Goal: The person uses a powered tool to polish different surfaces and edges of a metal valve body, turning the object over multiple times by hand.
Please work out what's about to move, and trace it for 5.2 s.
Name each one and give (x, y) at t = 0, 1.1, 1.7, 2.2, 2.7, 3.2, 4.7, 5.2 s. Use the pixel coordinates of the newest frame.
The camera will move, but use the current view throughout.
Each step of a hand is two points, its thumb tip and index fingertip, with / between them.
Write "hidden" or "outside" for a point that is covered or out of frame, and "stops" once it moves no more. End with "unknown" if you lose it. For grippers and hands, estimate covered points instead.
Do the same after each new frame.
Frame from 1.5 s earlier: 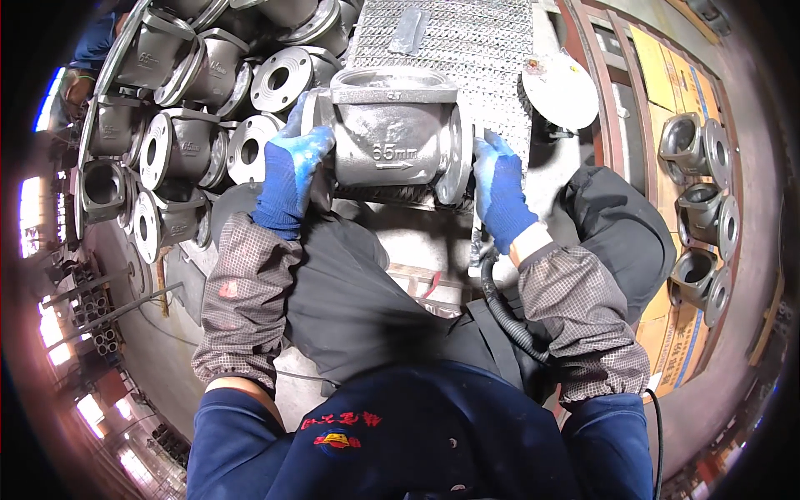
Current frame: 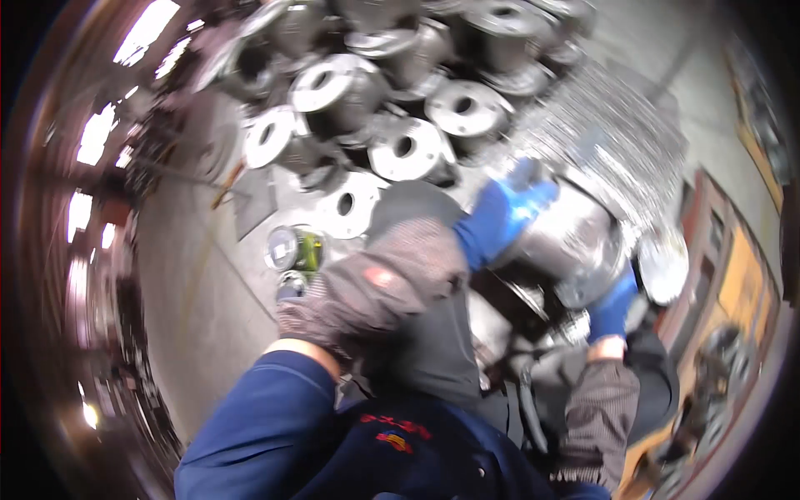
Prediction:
flanged metal valve body: (565, 231) (532, 227) (523, 230) (537, 243) (537, 246) (555, 236) (558, 245) (556, 254)
thin flat metal scraper: hidden hidden (547, 328) (561, 347) (568, 339) (577, 320) (598, 305) (599, 312)
left hand: (552, 190)/(556, 179) (506, 185)/(508, 173) (496, 172)/(498, 162) (508, 181)/(516, 163) (514, 169)/(524, 176) (526, 189)/(545, 164) (534, 190)/(550, 164) (534, 201)/(550, 178)
right hand: (599, 261)/(606, 245) (579, 230)/(565, 222) (584, 258)/(568, 248) (608, 264)/(589, 258) (588, 281)/(600, 258) (623, 247)/(612, 234) (629, 238)/(615, 224) (634, 262)/(619, 251)

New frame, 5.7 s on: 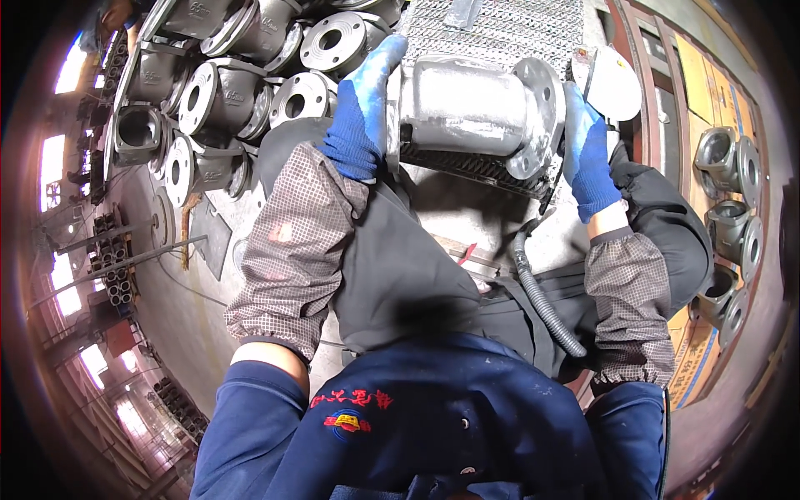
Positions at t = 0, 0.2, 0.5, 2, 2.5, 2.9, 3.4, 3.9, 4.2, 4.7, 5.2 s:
flanged metal valve body: (469, 110) (456, 100) (465, 97) (456, 121) (445, 116) (452, 116) (460, 110) (453, 112) (462, 109) (464, 107) (460, 88)
rotary grinder with flexible hose: (531, 225) (531, 225) (531, 225) (531, 225) (531, 225) (531, 225) (531, 225) (540, 209) (545, 165) (402, 128) (366, 110)
thin flat metal scraper: (566, 156) (551, 148) (556, 144) (547, 163) (534, 152) (585, 181) (581, 202) (576, 222) (574, 234) (552, 188) (432, 194)
left hand: (398, 62)/(404, 38) (370, 40)/(390, 31) (393, 60)/(395, 28) (373, 60)/(388, 52) (358, 46)/(379, 44) (367, 55)/(380, 44) (378, 39)/(398, 40) (385, 45)/(398, 46) (384, 40)/(403, 35) (389, 38)/(410, 39) (383, 64)/(382, 35)
right hand: (570, 84)/(549, 93) (560, 84)/(536, 98) (563, 85)/(542, 85) (530, 98)/(522, 65) (533, 54)/(515, 54) (595, 94)/(575, 99) (556, 224)/(563, 221) (562, 204)/(568, 207) (595, 170)/(588, 167) (540, 145)/(515, 127) (417, 85)/(388, 105)

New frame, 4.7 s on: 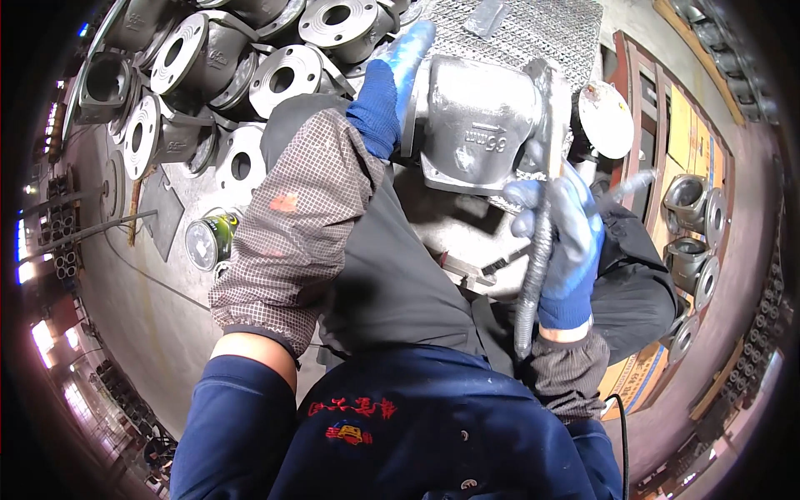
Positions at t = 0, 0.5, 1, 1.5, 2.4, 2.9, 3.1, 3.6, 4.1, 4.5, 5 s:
flanged metal valve body: (478, 119) (486, 101) (482, 105) (492, 120) (508, 158) (467, 146) (457, 141) (454, 141) (455, 134) (449, 134) (431, 123)
rotary grinder with flexible hose: (551, 175) (438, 114) (433, 121) (437, 130) (694, 269) (642, 205) (666, 193) (442, 204) (435, 177) (427, 177) (578, 228)
thin flat metal scraper: (569, 222) (449, 207) (407, 129) (415, 235) (595, 203) (564, 164) (610, 155) (475, 217) (469, 199) (469, 206) (551, 229)
left hand: (423, 30)/(437, 36) (416, 56)/(416, 24) (405, 46)/(431, 40) (411, 59)/(434, 46) (462, 82)/(474, 88) (440, 88)/(447, 60) (408, 63)/(418, 59) (391, 56)/(408, 54) (402, 85)/(396, 45) (392, 56)/(402, 44) (365, 32)/(387, 42)
right hand: (569, 183)/(540, 155) (459, 91)/(415, 102) (391, 134)/(424, 146) (445, 114)/(393, 128) (578, 188)/(569, 181) (561, 131)/(545, 134) (580, 139)/(562, 143) (454, 210)/(409, 211) (450, 176)/(401, 191) (450, 194)/(405, 192) (534, 219)/(506, 215)

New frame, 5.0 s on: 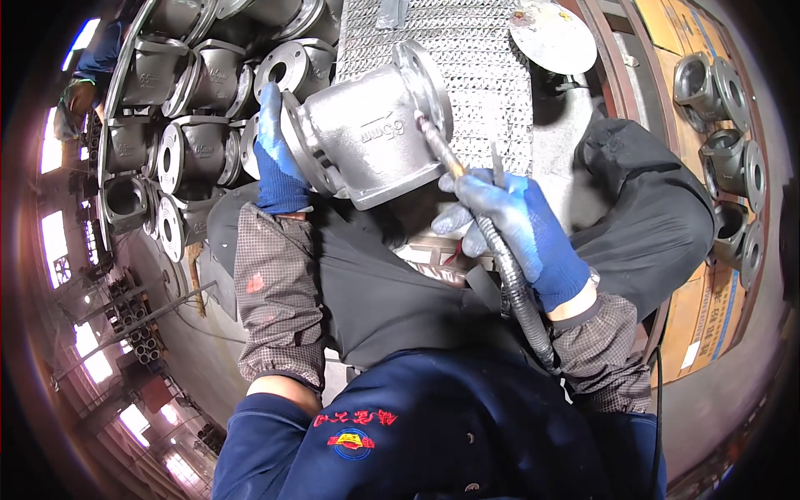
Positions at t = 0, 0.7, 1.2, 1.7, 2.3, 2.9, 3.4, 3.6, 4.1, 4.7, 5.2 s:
flanged metal valve body: (369, 131) (363, 134) (361, 133) (359, 134) (366, 135) (398, 131) (402, 132) (400, 131) (401, 131) (400, 124) (403, 118)
rotary grinder with flexible hose: (459, 172) (440, 142) (444, 159) (436, 156) (449, 158) (516, 153) (492, 180) (494, 162) (503, 181) (513, 137) (494, 144)
thin flat metal scraper: (499, 181) (453, 136) hidden hidden hidden (565, 158) (535, 159) (537, 143) (535, 166) (556, 131) (547, 138)
left hand: (270, 92)/(298, 87) (258, 103)/(291, 94) (260, 106)/(282, 90) (258, 101)/(293, 88) (275, 98)/(278, 79) (334, 118)/(332, 75) (339, 112)/(336, 73) (336, 111)/(331, 72) (349, 113)/(346, 76) (312, 93)/(325, 80) (309, 91)/(329, 89)
right hand: (467, 180)/(447, 187) (436, 148)/(430, 158) (443, 172)/(450, 160) (434, 176)/(447, 146) (445, 172)/(457, 150) (525, 164)/(504, 158) (505, 183)/(492, 191) (506, 171)/(495, 182) (510, 183)/(508, 200) (517, 144)/(512, 150) (502, 155)/(493, 157)

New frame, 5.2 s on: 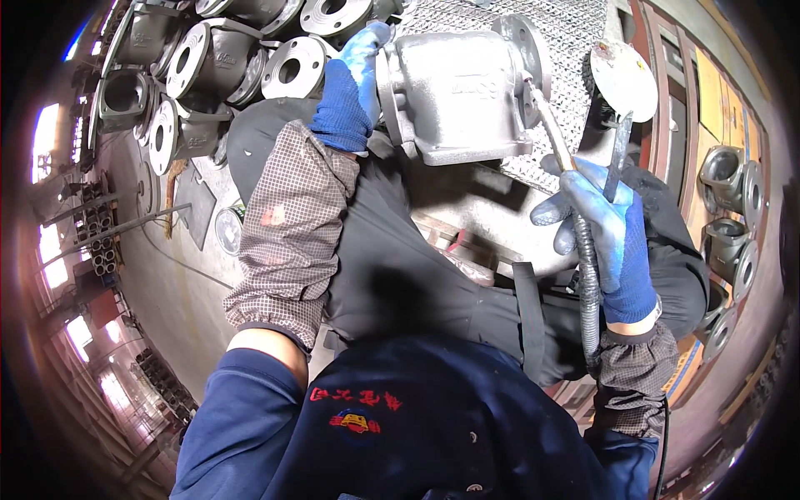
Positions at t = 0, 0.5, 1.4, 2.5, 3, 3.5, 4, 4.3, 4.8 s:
flanged metal valve body: (460, 94) (484, 91) (521, 81) (521, 81) (553, 87) (560, 60) (451, 35) (397, 68) (440, 98)
rotary grinder with flexible hose: (565, 160) (631, 145) (592, 166) (523, 217) stops
thin flat metal scraper: (614, 175) (676, 172) (673, 206) (619, 181) (632, 116) (647, 103) (529, 12) (453, 22) (520, 56)
left hand: (379, 30)/(397, 36) (439, 14)/(437, 21) (562, 204)/(578, 184) (430, 20)/(426, 21) (517, 55)/(509, 54) outside (381, 68)/(396, 44) (355, 75)/(344, 91) (397, 129)/(405, 131)
right hand: (572, 174)/(554, 169) (657, 149)/(617, 135) (645, 207)/(597, 198) (620, 145)/(609, 140) (614, 95)/(604, 88) (637, 75)/(619, 84) (498, 14)/(507, 8) (437, 52)/(442, 20) (538, 109)/(504, 61)

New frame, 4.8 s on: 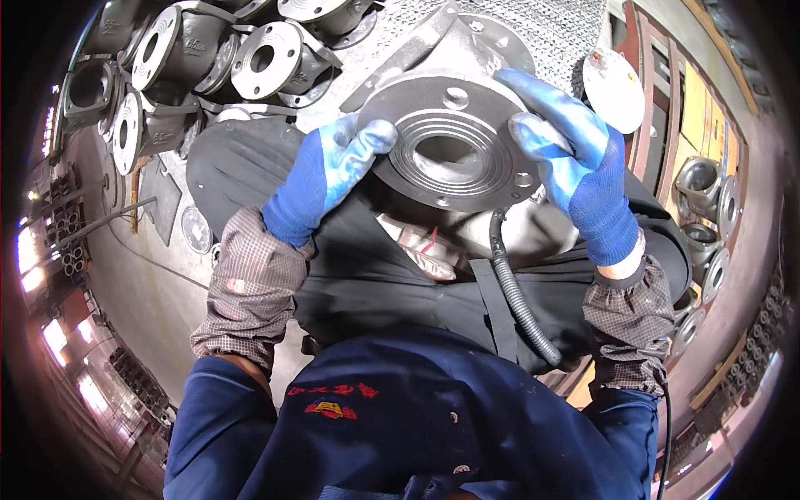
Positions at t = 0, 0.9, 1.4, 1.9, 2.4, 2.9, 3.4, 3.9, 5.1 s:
flanged metal valve body: (448, 119) (556, 161) (754, 271) (731, 218) (749, 213) stops
thin flat metal scraper: (522, 66) (590, 128) (750, 306) (747, 259) (736, 206) (715, 149) (674, 90) (689, 124) (617, 103)
flanged metal valve body: outside outside outside outside outside outside outside outside (435, 93)
left hand: (385, 137)/(391, 136) (478, 103)/(472, 133) (737, 161)/(719, 155) (757, 207)/(748, 199) (640, 198)/(627, 182) (427, 49)/(403, 44) outside outside (337, 44)/(335, 25)
right hand: (537, 128)/(512, 77) (579, 124)/(560, 132) (753, 279)/(756, 268) (751, 249)/(748, 248) (753, 269)/(751, 271) (728, 131)/(712, 106) (654, 66)/(607, 66) (664, 94)/(627, 89) (606, 75)/(569, 83)

